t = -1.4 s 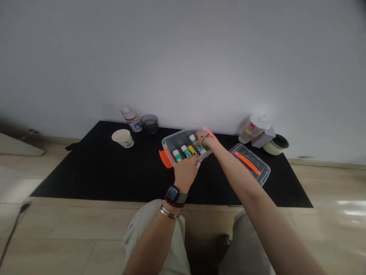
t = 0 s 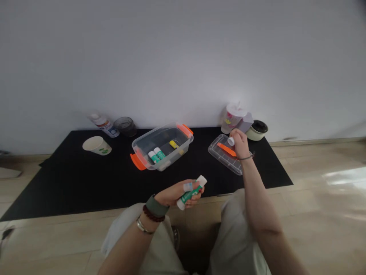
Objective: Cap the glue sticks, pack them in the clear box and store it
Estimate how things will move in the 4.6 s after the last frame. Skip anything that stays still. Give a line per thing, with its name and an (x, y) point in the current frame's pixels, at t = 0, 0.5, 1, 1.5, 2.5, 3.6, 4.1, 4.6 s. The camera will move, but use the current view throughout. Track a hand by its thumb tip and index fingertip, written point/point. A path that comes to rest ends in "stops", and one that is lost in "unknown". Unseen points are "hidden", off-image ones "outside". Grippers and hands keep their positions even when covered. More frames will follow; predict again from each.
green and white glue stick: (192, 192) (192, 163) (197, 161) (195, 160) (194, 154) stops
yellow glue stick: (176, 147) (176, 147) (176, 147) (176, 147) hidden (197, 160) (199, 165) (201, 183)
white glue stick cap: (231, 141) (204, 153) (206, 150) stops
yellow glue stick cap: (173, 143) (173, 143) (173, 143) (173, 143) hidden (200, 156) (216, 150) (236, 143)
left hand: (202, 178)/(202, 189) (195, 165)/(192, 160) (198, 166)/(196, 156) (194, 166)/(193, 154) (188, 166)/(186, 159) (197, 166)/(197, 164) (202, 164)/(202, 169) (202, 173)/(203, 185)
right hand: (223, 136)/(222, 143) (205, 151)/(209, 150) (214, 153)/(215, 150) (197, 157)/(203, 163) unknown

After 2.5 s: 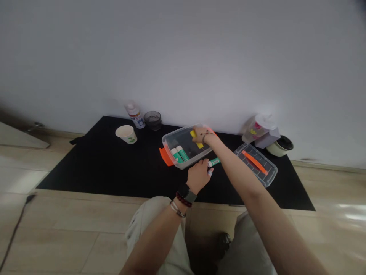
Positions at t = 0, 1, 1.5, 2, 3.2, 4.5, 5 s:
yellow glue stick: hidden (219, 166) (224, 172) (224, 190) (219, 165) stops
green and white glue stick: (182, 154) (182, 154) (182, 154) (182, 154) (182, 154) (202, 140) (227, 181)
yellow glue stick cap: hidden (223, 162) (242, 159) (265, 156) (235, 164) (230, 158) (230, 158)
white glue stick cap: (179, 148) (179, 148) (179, 148) (179, 148) (179, 148) (196, 142) (220, 177)
left hand: (211, 170)/(209, 163) (218, 172)/(218, 169) (226, 171)/(223, 176) (225, 179)/(225, 192) (214, 167)/(217, 160) (219, 173)/(220, 170) (222, 177)/(225, 175)

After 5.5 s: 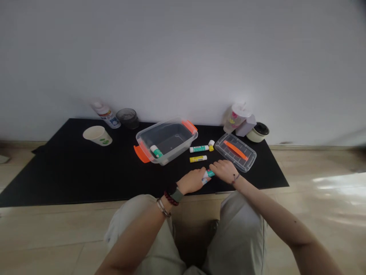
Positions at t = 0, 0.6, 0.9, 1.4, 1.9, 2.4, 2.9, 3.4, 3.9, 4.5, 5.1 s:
green and white glue stick: (210, 174) (243, 148) (216, 159) (219, 156) stops
green and white glue stick: (157, 152) (157, 152) (157, 152) (157, 152) (181, 166) (205, 180) (206, 187) (213, 166) (218, 161) (216, 159) (215, 157)
white glue stick cap: (201, 169) (200, 171) hidden hidden hidden (200, 153) stops
white glue stick cap: (153, 148) (153, 148) (153, 148) (153, 148) hidden hidden hidden (186, 170) hidden hidden hidden
left hand: (209, 180)/(205, 177) (204, 172)/(201, 176) (193, 167)/(194, 162) (194, 162)/(196, 159) (188, 168)/(186, 163) (201, 182)/(204, 175) (203, 196)/(198, 194) (186, 170)/(185, 165) (185, 163)/(187, 152) (187, 163)/(188, 153) (189, 162)/(189, 152)
right hand: (213, 168)/(214, 171) (241, 151)/(243, 149) (216, 163)/(219, 158) (171, 138)/(175, 136) unknown

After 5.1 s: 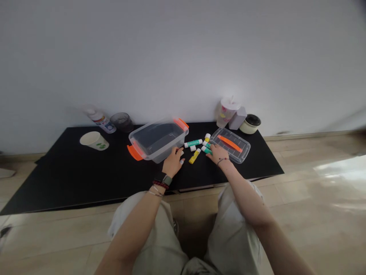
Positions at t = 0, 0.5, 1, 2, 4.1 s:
green and white glue stick: (207, 151) (210, 156) (210, 156) (210, 156) (185, 156)
left hand: (183, 159)/(183, 149) (183, 216)/(184, 216) (199, 230)/(187, 233) (160, 140)/(168, 157) (190, 158)/(187, 159)
right hand: (207, 155)/(210, 149) (206, 225)/(208, 221) (206, 254)/(213, 241) (225, 137)/(218, 154) (192, 143)/(193, 142)

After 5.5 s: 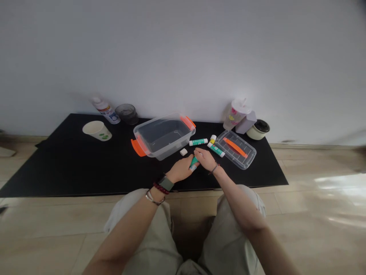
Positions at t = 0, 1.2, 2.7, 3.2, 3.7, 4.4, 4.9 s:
green and white glue stick: (194, 162) (192, 165) (175, 127) (177, 134) hidden hidden (179, 135)
white glue stick cap: hidden hidden (173, 115) (175, 128) hidden hidden (176, 131)
left hand: (198, 164)/(196, 161) (202, 162)/(201, 165) (178, 124)/(178, 126) (179, 135)/(175, 135) unknown
right hand: (195, 152)/(198, 158) (196, 153)/(197, 159) (209, 140)/(201, 147) (207, 141)/(201, 149) (203, 144)/(200, 150) (205, 149)/(204, 150) (195, 162)/(194, 159)

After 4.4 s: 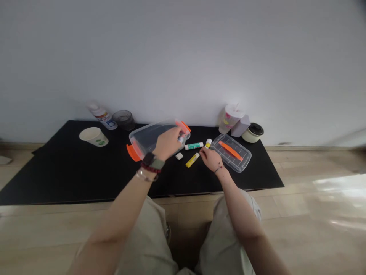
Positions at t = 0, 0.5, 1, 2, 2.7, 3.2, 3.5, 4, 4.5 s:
yellow glue stick cap: (208, 145) (208, 145) (208, 145) (207, 144) (196, 150) (194, 156) (193, 157) stops
left hand: (182, 138)/(183, 136) (184, 164)/(185, 162) (191, 150)/(191, 157) (197, 157)/(193, 162) (193, 156)/(191, 160) (193, 158)/(195, 165) (195, 161)/(192, 166) (195, 160)/(194, 165) (196, 161)/(196, 167)
right hand: (200, 153)/(199, 154) (190, 166)/(190, 163) (196, 162)/(191, 158) (208, 145)/(207, 143) (196, 151)/(194, 148) (193, 149)/(196, 157) (194, 149)/(195, 158) (193, 147)/(188, 148) (195, 150)/(190, 147)

